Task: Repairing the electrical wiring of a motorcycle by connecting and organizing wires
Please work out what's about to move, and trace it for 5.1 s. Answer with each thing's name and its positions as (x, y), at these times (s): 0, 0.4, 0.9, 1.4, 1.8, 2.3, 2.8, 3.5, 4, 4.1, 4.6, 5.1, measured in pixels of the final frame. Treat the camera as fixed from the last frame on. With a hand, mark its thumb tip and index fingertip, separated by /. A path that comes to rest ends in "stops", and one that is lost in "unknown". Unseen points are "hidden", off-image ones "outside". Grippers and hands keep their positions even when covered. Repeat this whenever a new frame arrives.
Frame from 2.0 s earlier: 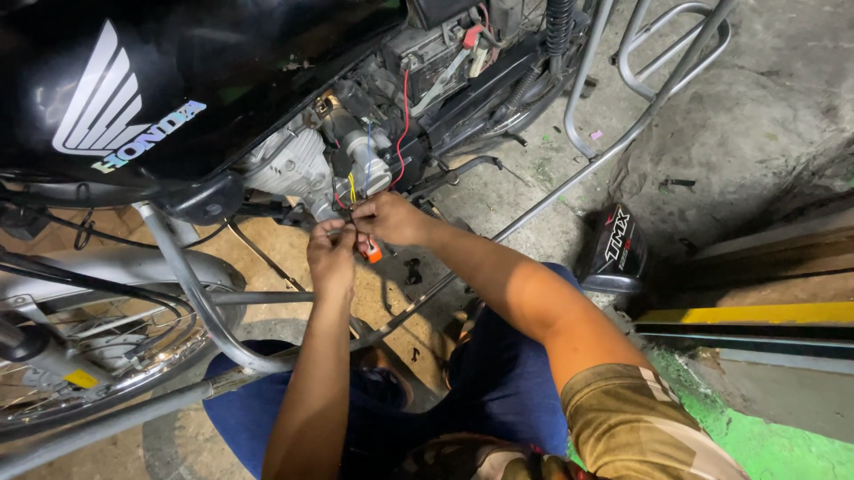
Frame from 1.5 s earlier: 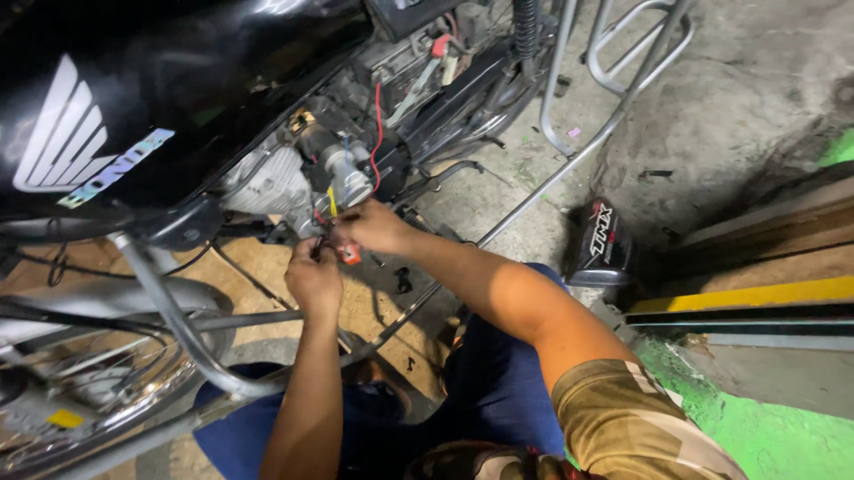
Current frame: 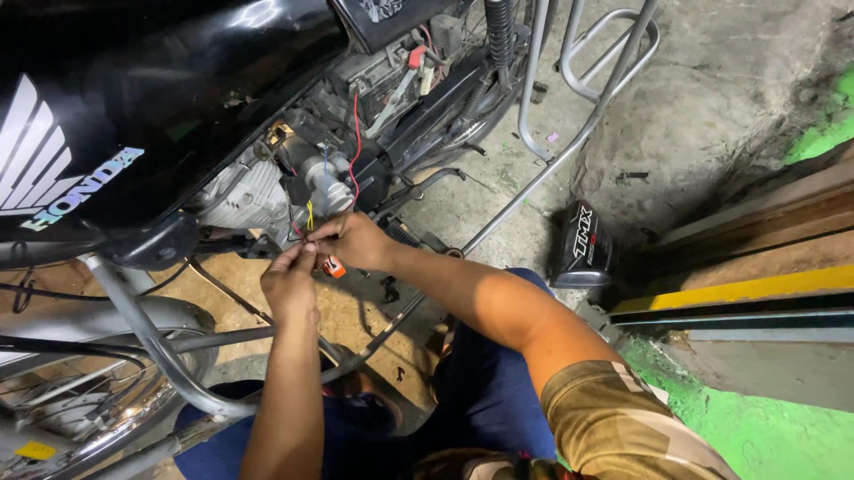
left hand: (317, 242)/(313, 240) (319, 248)/(318, 247) (313, 245)/(318, 245) (324, 246)/(323, 250) (310, 253)/(305, 246) (334, 258)/(326, 248) (312, 242)/(312, 241) (307, 242)/(310, 240) (316, 246)/(318, 242) (317, 246)/(320, 245) (307, 250)/(302, 249) (304, 249)/(301, 243)
right hand: (312, 249)/(305, 241) (316, 250)/(309, 242) (318, 248)/(312, 241) (321, 244)/(318, 237) (308, 236)/(314, 241) (308, 237)/(312, 234) (309, 243)/(306, 239) (316, 246)/(316, 249) (316, 248)/(314, 248) (315, 247)/(320, 245) (307, 237)/(308, 238) (302, 228)/(306, 239)

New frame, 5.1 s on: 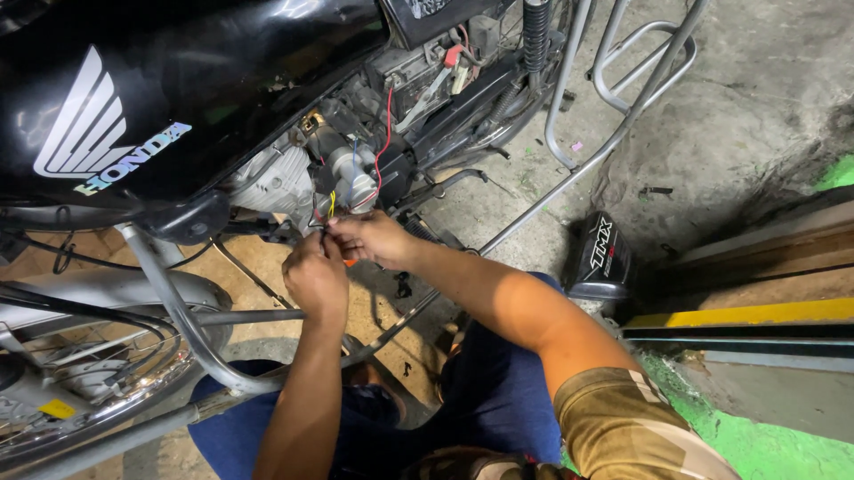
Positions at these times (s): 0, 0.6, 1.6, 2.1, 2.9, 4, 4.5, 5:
left hand: (325, 241)/(323, 235) (340, 241)/(335, 230) (339, 236)/(337, 223) (342, 239)/(338, 229) (342, 248)/(340, 237) (328, 248)/(327, 234) (334, 243)/(330, 243) (327, 236)/(319, 229)
right hand: (325, 220)/(327, 231) (331, 228)/(332, 229) (340, 232)/(337, 231) (335, 234)/(335, 231) (339, 238)/(330, 234) (336, 230)/(334, 231) (334, 236)/(334, 234) (362, 205)/(347, 203)

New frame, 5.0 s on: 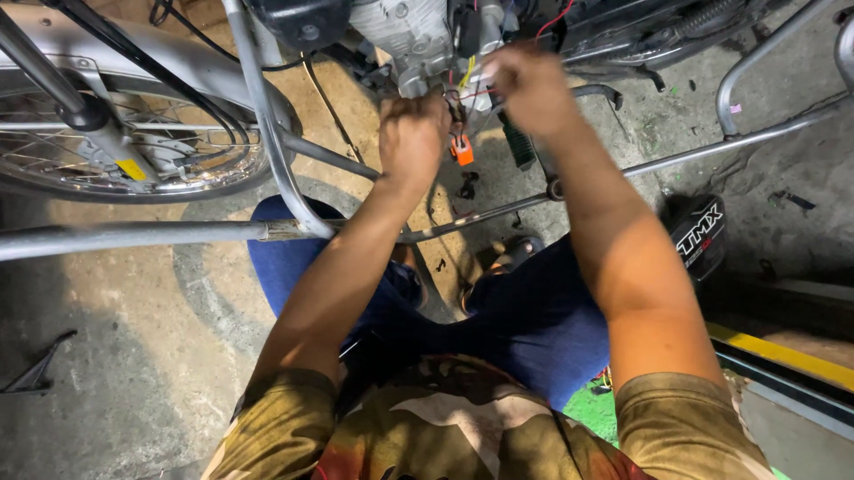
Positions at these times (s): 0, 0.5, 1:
orange relay with attached wires: (462, 149) (451, 137) (482, 132)
left hand: (441, 103)/(436, 91) (434, 103)/(427, 104) (454, 82)/(455, 58)
right hand: (497, 81)/(481, 72) (486, 110)/(477, 96) (471, 98)/(469, 97)

